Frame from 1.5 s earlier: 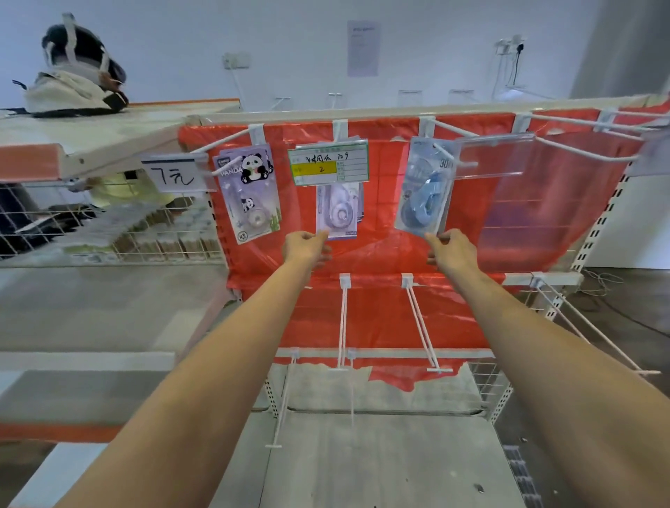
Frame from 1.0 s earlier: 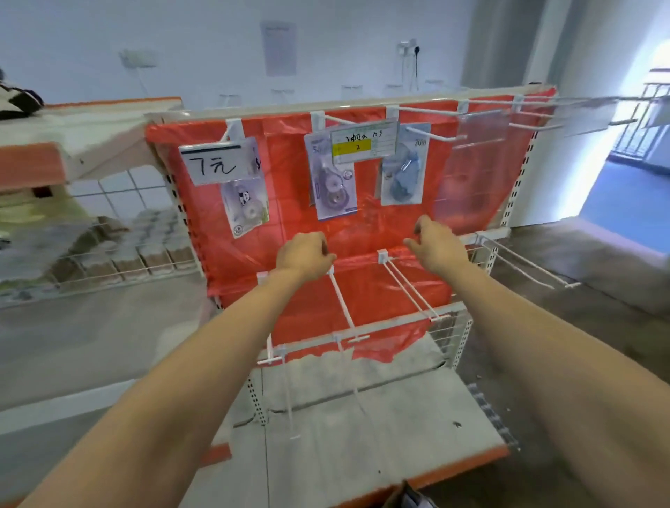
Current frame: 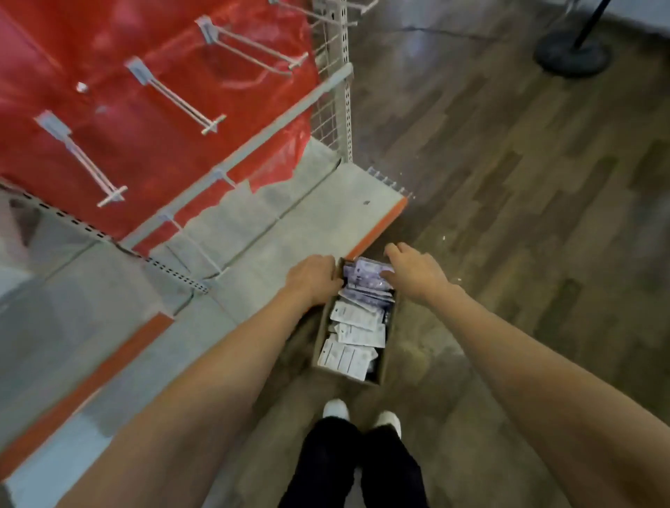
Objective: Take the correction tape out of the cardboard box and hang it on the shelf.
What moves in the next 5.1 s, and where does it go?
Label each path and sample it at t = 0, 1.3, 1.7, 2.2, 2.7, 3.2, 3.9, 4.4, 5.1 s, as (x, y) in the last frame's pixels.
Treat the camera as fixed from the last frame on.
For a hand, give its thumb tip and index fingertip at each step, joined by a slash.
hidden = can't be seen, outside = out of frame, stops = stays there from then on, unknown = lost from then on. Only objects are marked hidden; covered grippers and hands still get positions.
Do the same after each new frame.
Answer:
beige correction tape pack: (356, 315) (356, 315) (350, 316) (357, 308) (377, 313) (352, 313) (342, 310) (360, 304) (330, 316)
beige correction tape pack: (362, 334) (362, 334) (362, 334) (362, 334) (360, 328) (347, 317) (328, 301) (322, 310) (306, 320)
left hand: (341, 279)/(330, 271) (350, 319)/(347, 322) (348, 319)/(348, 313) (344, 317)/(346, 318) (347, 318)/(349, 319) (338, 295)/(341, 298) (337, 314)/(337, 305) (323, 308)/(323, 305) (307, 318)/(305, 315)
right hand: (383, 271)/(388, 251) (366, 325)/(370, 314) (365, 323)/(369, 313) (361, 315)/(362, 306) (382, 319)/(386, 313) (351, 324)/(354, 308) (349, 320)/(346, 310) (351, 309)/(363, 297) (326, 320)/(332, 311)

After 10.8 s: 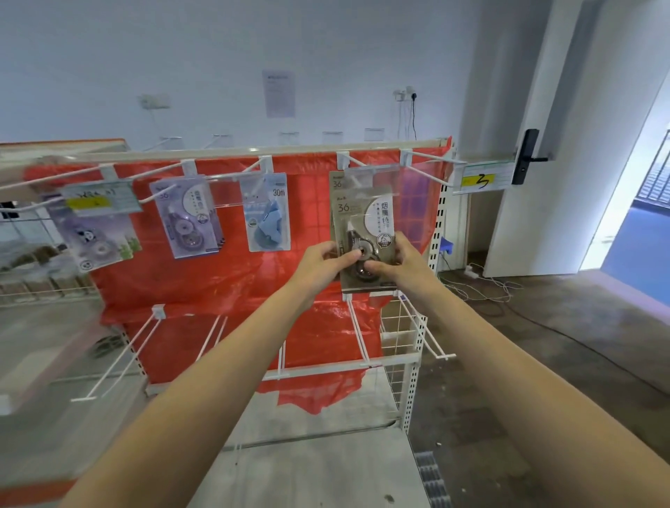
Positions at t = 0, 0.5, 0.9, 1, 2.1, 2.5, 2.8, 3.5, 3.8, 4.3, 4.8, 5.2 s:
beige correction tape pack: (365, 241) (372, 230) (366, 231) (363, 229) (349, 207) (349, 207) (349, 207) hidden hidden hidden hidden hidden
left hand: (359, 253)/(358, 250) (347, 260)/(347, 274) (342, 284)/(343, 294) (339, 291)/(341, 299) (284, 311)/(285, 308) (257, 359)/(259, 353) (264, 417)/(269, 407) outside outside outside outside outside
right hand: (362, 264)/(371, 239) (367, 252)/(376, 238) (362, 252)/(371, 238) (360, 249)/(369, 238) (355, 243)/(375, 240) (333, 341)/(349, 321) (321, 427)/(341, 400) outside outside outside outside outside

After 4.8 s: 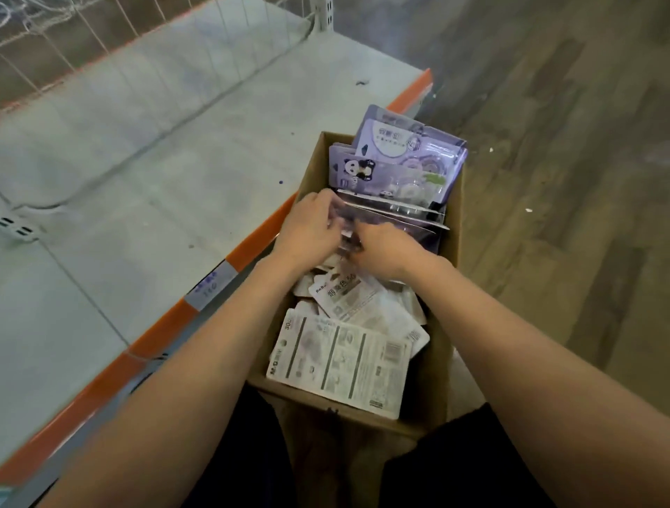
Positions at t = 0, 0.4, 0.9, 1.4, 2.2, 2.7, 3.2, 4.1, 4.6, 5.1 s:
beige correction tape pack: (368, 307) (349, 259) (331, 182) (270, 158) (311, 177) (325, 175) (284, 178) (293, 239) (282, 288) hidden
blue correction tape pack: (339, 362) (339, 362) (339, 362) (341, 362) (376, 191) (378, 177) (334, 185) (365, 241) (395, 303) hidden
left hand: (342, 213)/(346, 201) (330, 196)/(322, 180) (322, 191)/(318, 183) (268, 168)/(267, 158) (303, 186)/(309, 176) (322, 181)/(300, 163) (329, 188)/(327, 178) (311, 236)/(289, 228) (313, 297)/(284, 277) unknown
right hand: (347, 253)/(355, 235) (343, 211)/(346, 217) (364, 186)/(355, 188) (318, 327)/(319, 315) (397, 163)/(391, 166) (382, 137)/(369, 152) (347, 169)/(359, 162) (354, 242)/(364, 234) (374, 301)/(394, 290) unknown

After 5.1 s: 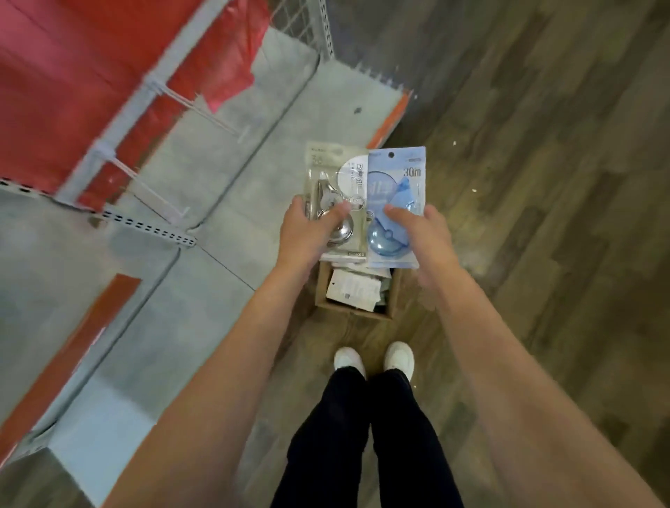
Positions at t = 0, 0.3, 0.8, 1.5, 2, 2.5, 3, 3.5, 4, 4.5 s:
beige correction tape pack: (336, 201) (323, 55) hidden hidden hidden hidden hidden hidden hidden hidden
blue correction tape pack: (396, 207) (437, 64) outside hidden hidden hidden hidden hidden hidden hidden
left hand: (351, 204)/(332, 202) (353, 49)/(324, 60) unknown
right hand: (386, 207)/(394, 198) (409, 56)/(431, 58) unknown

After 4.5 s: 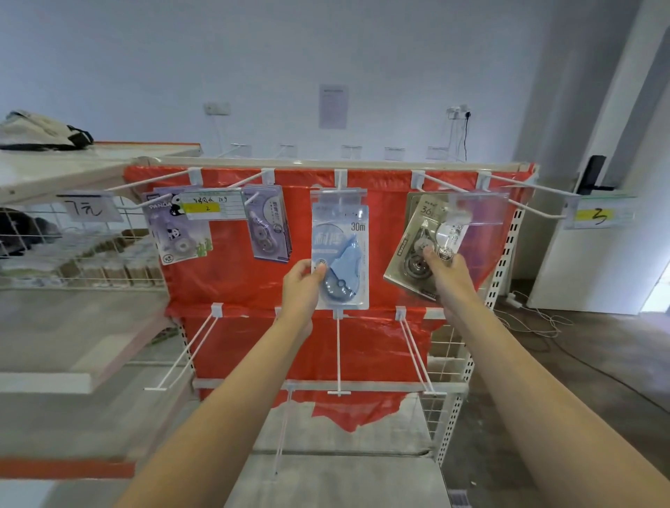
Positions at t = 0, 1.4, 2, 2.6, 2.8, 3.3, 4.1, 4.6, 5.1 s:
beige correction tape pack: (427, 248) (422, 229) (421, 226) (421, 226) (421, 226) hidden hidden hidden hidden
blue correction tape pack: (340, 255) (336, 232) (336, 232) (336, 232) (336, 232) (336, 232) hidden hidden hidden
left hand: (323, 263)/(330, 267) (337, 240)/(316, 261) (321, 272)/(323, 287) (255, 340)/(253, 320) (243, 390)/(242, 364) outside/(264, 505) outside outside outside
right hand: (426, 244)/(435, 253) (425, 239)/(440, 245) (419, 268)/(429, 279) (325, 340)/(347, 330) (299, 389)/(324, 370) outside outside outside outside

